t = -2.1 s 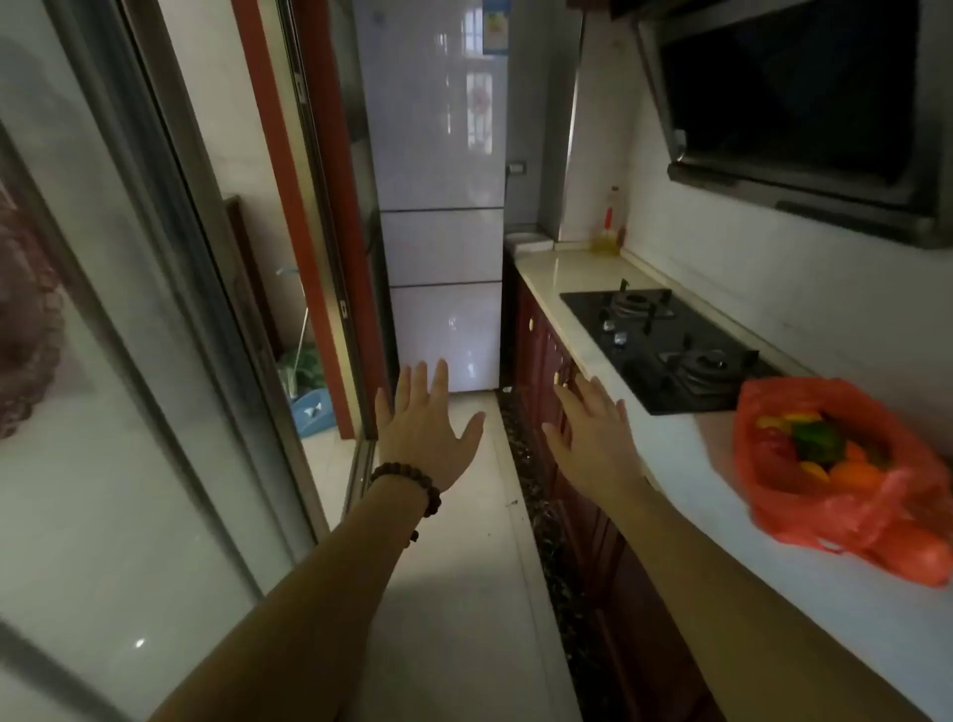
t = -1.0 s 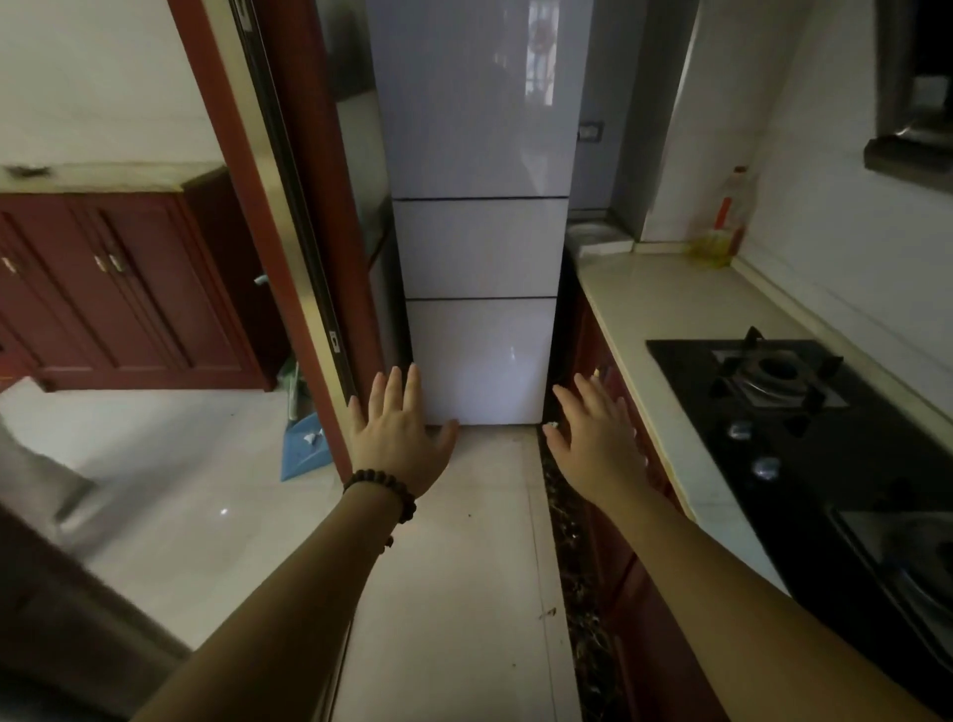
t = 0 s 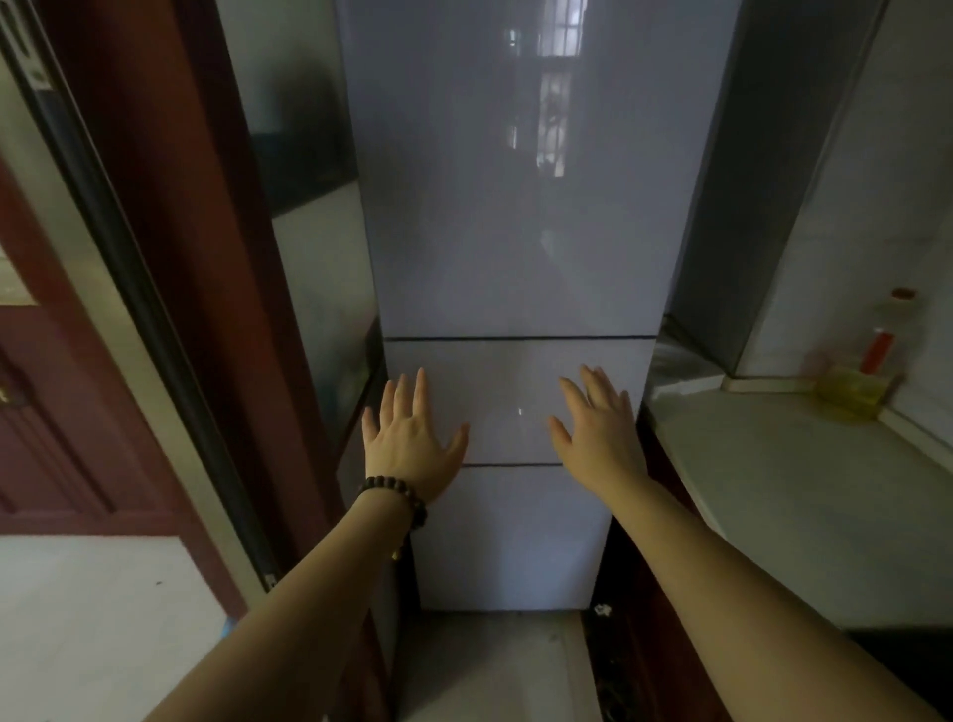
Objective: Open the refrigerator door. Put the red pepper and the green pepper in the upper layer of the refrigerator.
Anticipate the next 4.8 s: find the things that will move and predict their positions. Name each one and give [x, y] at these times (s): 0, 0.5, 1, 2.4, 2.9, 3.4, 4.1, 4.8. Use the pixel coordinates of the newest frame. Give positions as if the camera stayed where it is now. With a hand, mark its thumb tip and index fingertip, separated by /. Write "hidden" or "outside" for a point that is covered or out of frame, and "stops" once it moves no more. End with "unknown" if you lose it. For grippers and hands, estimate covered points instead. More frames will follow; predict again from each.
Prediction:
white upper refrigerator door: [529, 156] [529, 156] [538, 141] [641, 125] [893, 144] outside outside outside
left hand: [464, 417]/[417, 363] [458, 318]/[406, 292] [428, 269]/[380, 268] [582, 443]/[557, 435] [756, 429]/[672, 351] [907, 481]/[899, 387] outside unknown
right hand: [553, 415]/[564, 375] [536, 357]/[544, 330] [541, 328]/[551, 314] [709, 486]/[722, 428] outside outside outside unknown

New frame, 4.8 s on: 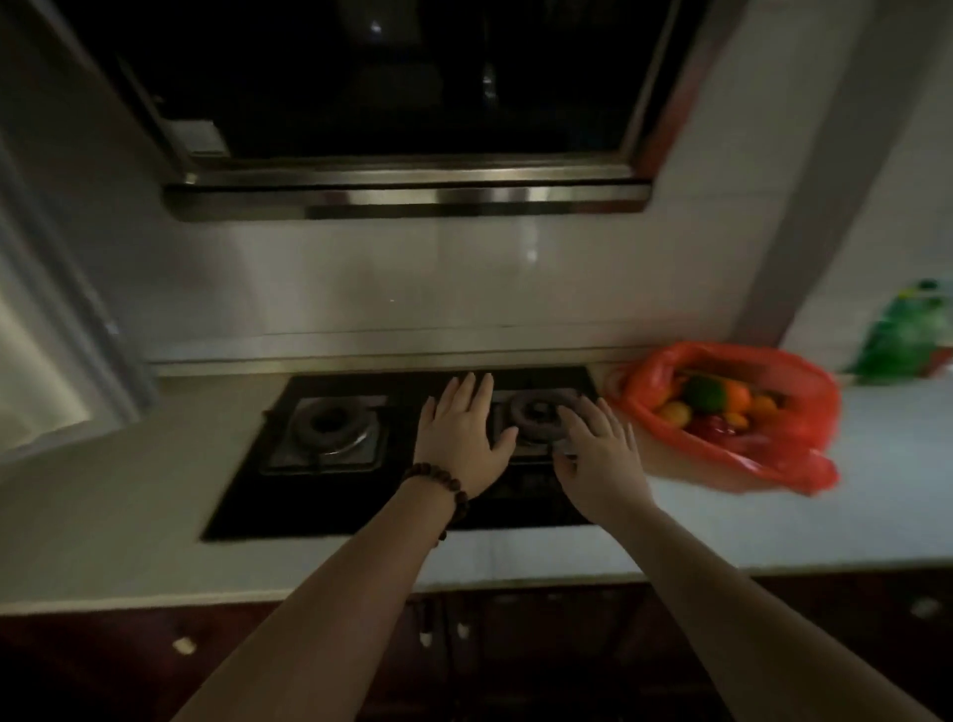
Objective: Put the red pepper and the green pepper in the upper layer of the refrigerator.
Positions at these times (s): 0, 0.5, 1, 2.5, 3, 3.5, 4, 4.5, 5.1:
red bell pepper: [709, 427] [709, 427] [709, 427] [706, 384] [630, 453] outside outside hidden hidden
green bell pepper: [703, 395] [703, 395] [703, 395] [723, 360] [650, 416] [448, 681] outside outside hidden
left hand: [514, 421]/[487, 367] [753, 435]/[720, 387] [778, 417]/[744, 379] [725, 392]/[693, 371] [655, 452]/[609, 448] outside unknown
right hand: [558, 445]/[563, 398] [795, 466]/[803, 424] [821, 437]/[815, 403] [729, 367]/[720, 337] [662, 426]/[630, 386] [469, 710]/[397, 648] outside outside unknown

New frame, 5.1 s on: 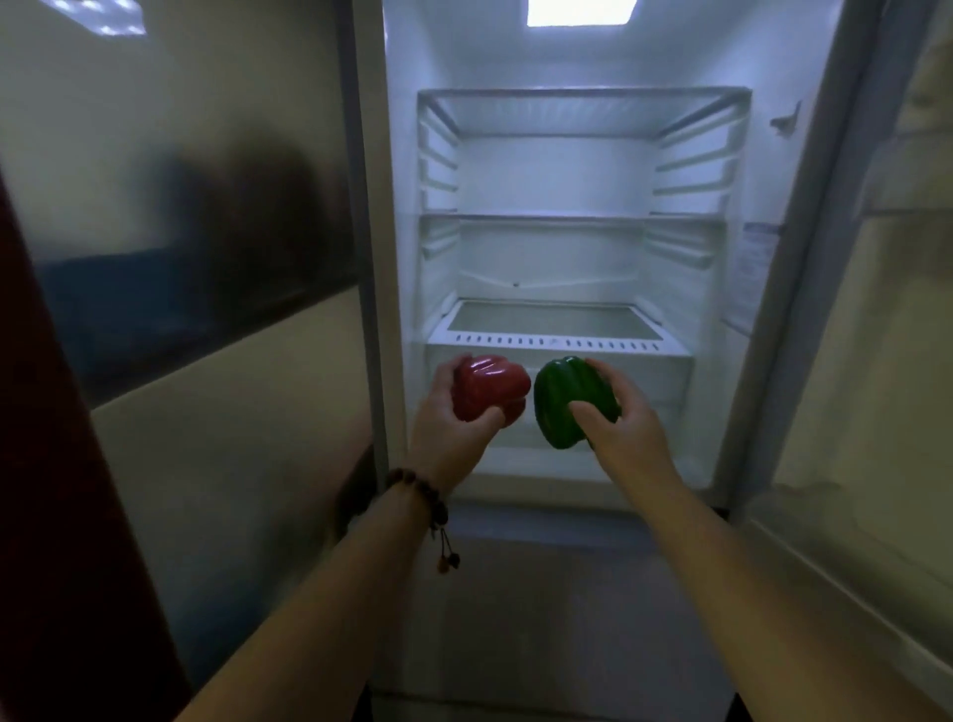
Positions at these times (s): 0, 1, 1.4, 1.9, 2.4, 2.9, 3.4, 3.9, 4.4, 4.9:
red bell pepper: [490, 390] [506, 169] [513, 174] [558, 182] [588, 198] [583, 190] [584, 190] [584, 190] [584, 190] hidden
green bell pepper: [573, 400] [590, 170] [627, 184] [616, 189] [625, 193] [622, 184] [620, 185] [620, 185] [620, 185] hidden
left hand: [507, 411]/[479, 350] [517, 168]/[487, 130] [532, 180]/[504, 143] [569, 193]/[547, 164] [588, 201]/[568, 188] [587, 193]/[564, 173] [616, 200]/[594, 180] [719, 312]/[705, 249] outside unknown
right hand: [572, 402]/[586, 354] [576, 160]/[594, 135] [617, 185]/[621, 151] [607, 181]/[615, 151] [616, 181]/[632, 170] [609, 186]/[633, 156] [610, 204]/[628, 184] [721, 298]/[741, 252] outside unknown

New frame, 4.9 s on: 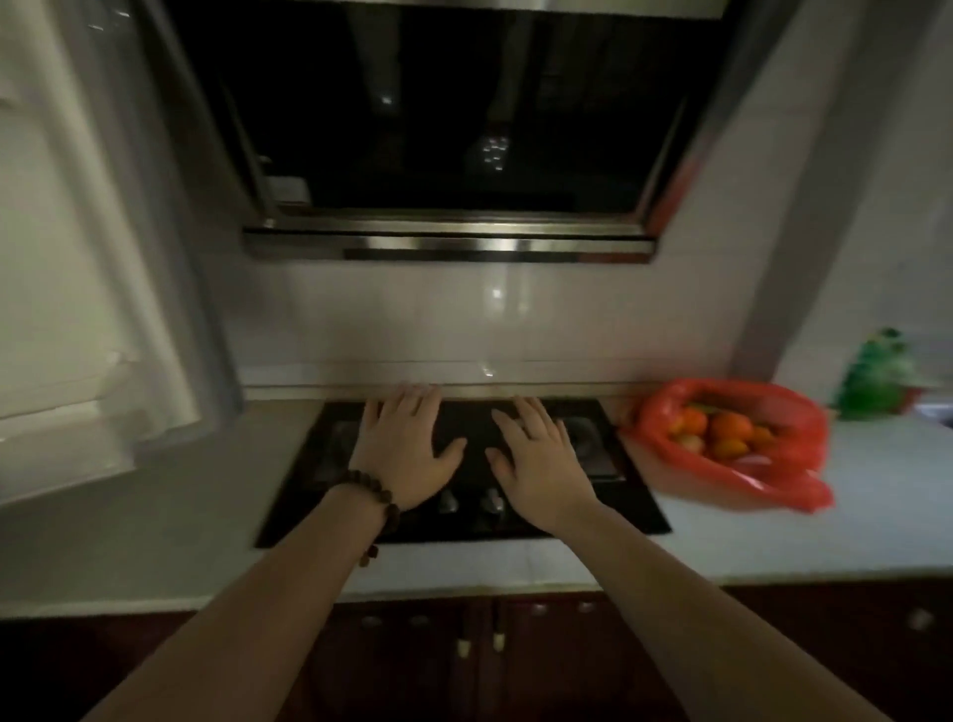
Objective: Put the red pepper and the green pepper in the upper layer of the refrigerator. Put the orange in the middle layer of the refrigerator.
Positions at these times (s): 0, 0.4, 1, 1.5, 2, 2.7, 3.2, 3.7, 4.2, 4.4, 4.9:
orange: hidden hidden hidden hidden hidden [798, 440] [798, 440] [793, 452] [768, 403] [738, 394] [639, 479]
orange: hidden hidden hidden hidden hidden [814, 422] [814, 422] [817, 426] [815, 376] [784, 369] [678, 443]
red plastic bag: [730, 442] [730, 442] [730, 442] [730, 442] [750, 448] [773, 432] [804, 418] stops
left hand: [464, 431]/[440, 378] [666, 461]/[648, 410] [727, 428]/[706, 398] [747, 432]/[726, 409] [760, 448]/[734, 430] [806, 484]/[793, 453] [812, 444]/[793, 430] [814, 455]/[785, 428] [793, 406]/[757, 380] [763, 398]/[726, 370] [663, 470]/[614, 452]
right hand: [492, 444]/[496, 402] [710, 479]/[724, 441] [781, 442]/[788, 422] [769, 433]/[760, 416] [810, 462]/[792, 434] [804, 427]/[789, 412] [816, 447]/[798, 408] [814, 450]/[799, 413] [803, 400]/[796, 366] [773, 393]/[760, 357] [672, 474]/[633, 416]

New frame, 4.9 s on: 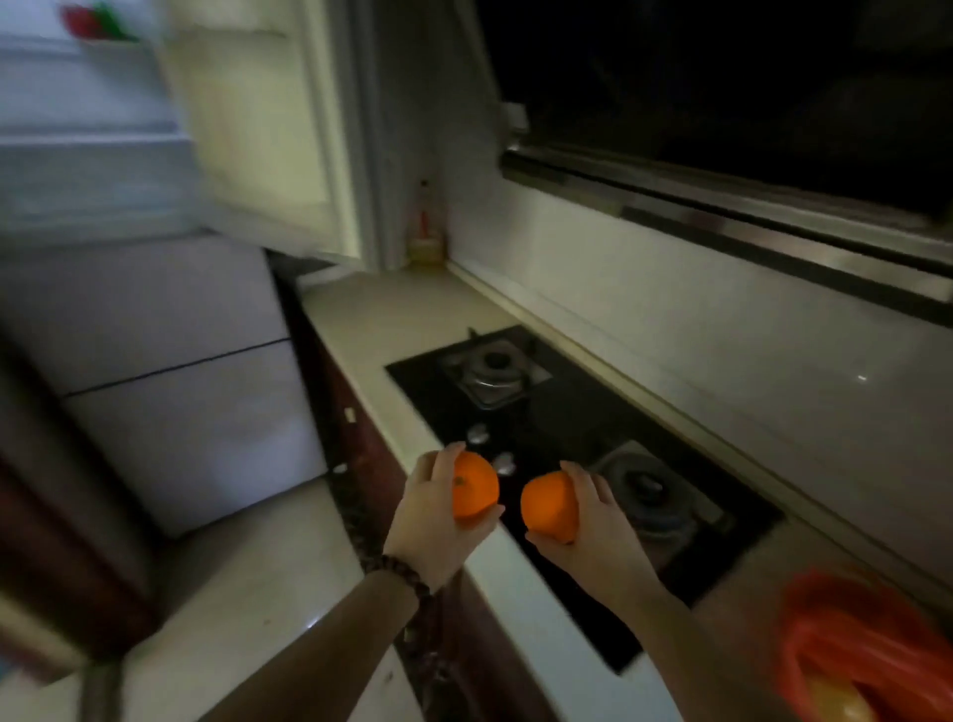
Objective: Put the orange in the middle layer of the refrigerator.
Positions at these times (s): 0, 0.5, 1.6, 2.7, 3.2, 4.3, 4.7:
orange: [471, 487] [75, 418] [16, 150] [25, 104] [18, 107] outside outside
orange: [551, 506] [204, 417] [82, 161] [60, 106] [58, 111] [12, 91] [12, 91]
left hand: [500, 505]/[462, 437] [114, 428]/[61, 378] [44, 163]/outside [41, 116]/[5, 88] [38, 120]/outside [41, 143]/[18, 124] [117, 188]/[104, 164]
right hand: [522, 529]/[564, 451] [190, 447]/[233, 373] [71, 177]/[84, 136] [57, 119]/[62, 92] [54, 126]/[59, 96] [61, 144]/[80, 125] [131, 186]/[144, 165]

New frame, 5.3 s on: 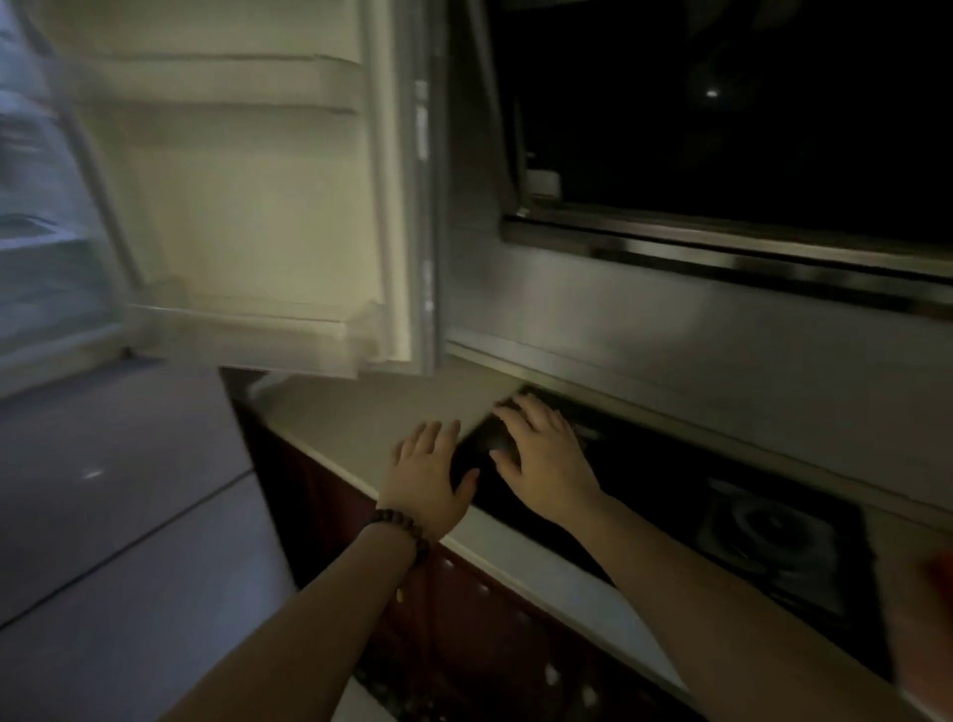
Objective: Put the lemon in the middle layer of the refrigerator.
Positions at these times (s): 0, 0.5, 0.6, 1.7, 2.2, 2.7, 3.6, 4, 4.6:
yellow lemon: hidden outside outside outside outside outside outside outside [93, 541]
left hand: [478, 461]/[454, 410] outside/[952, 595] outside outside outside outside outside outside outside
right hand: [494, 445]/[499, 402] outside outside outside outside outside outside outside [61, 579]/[87, 518]

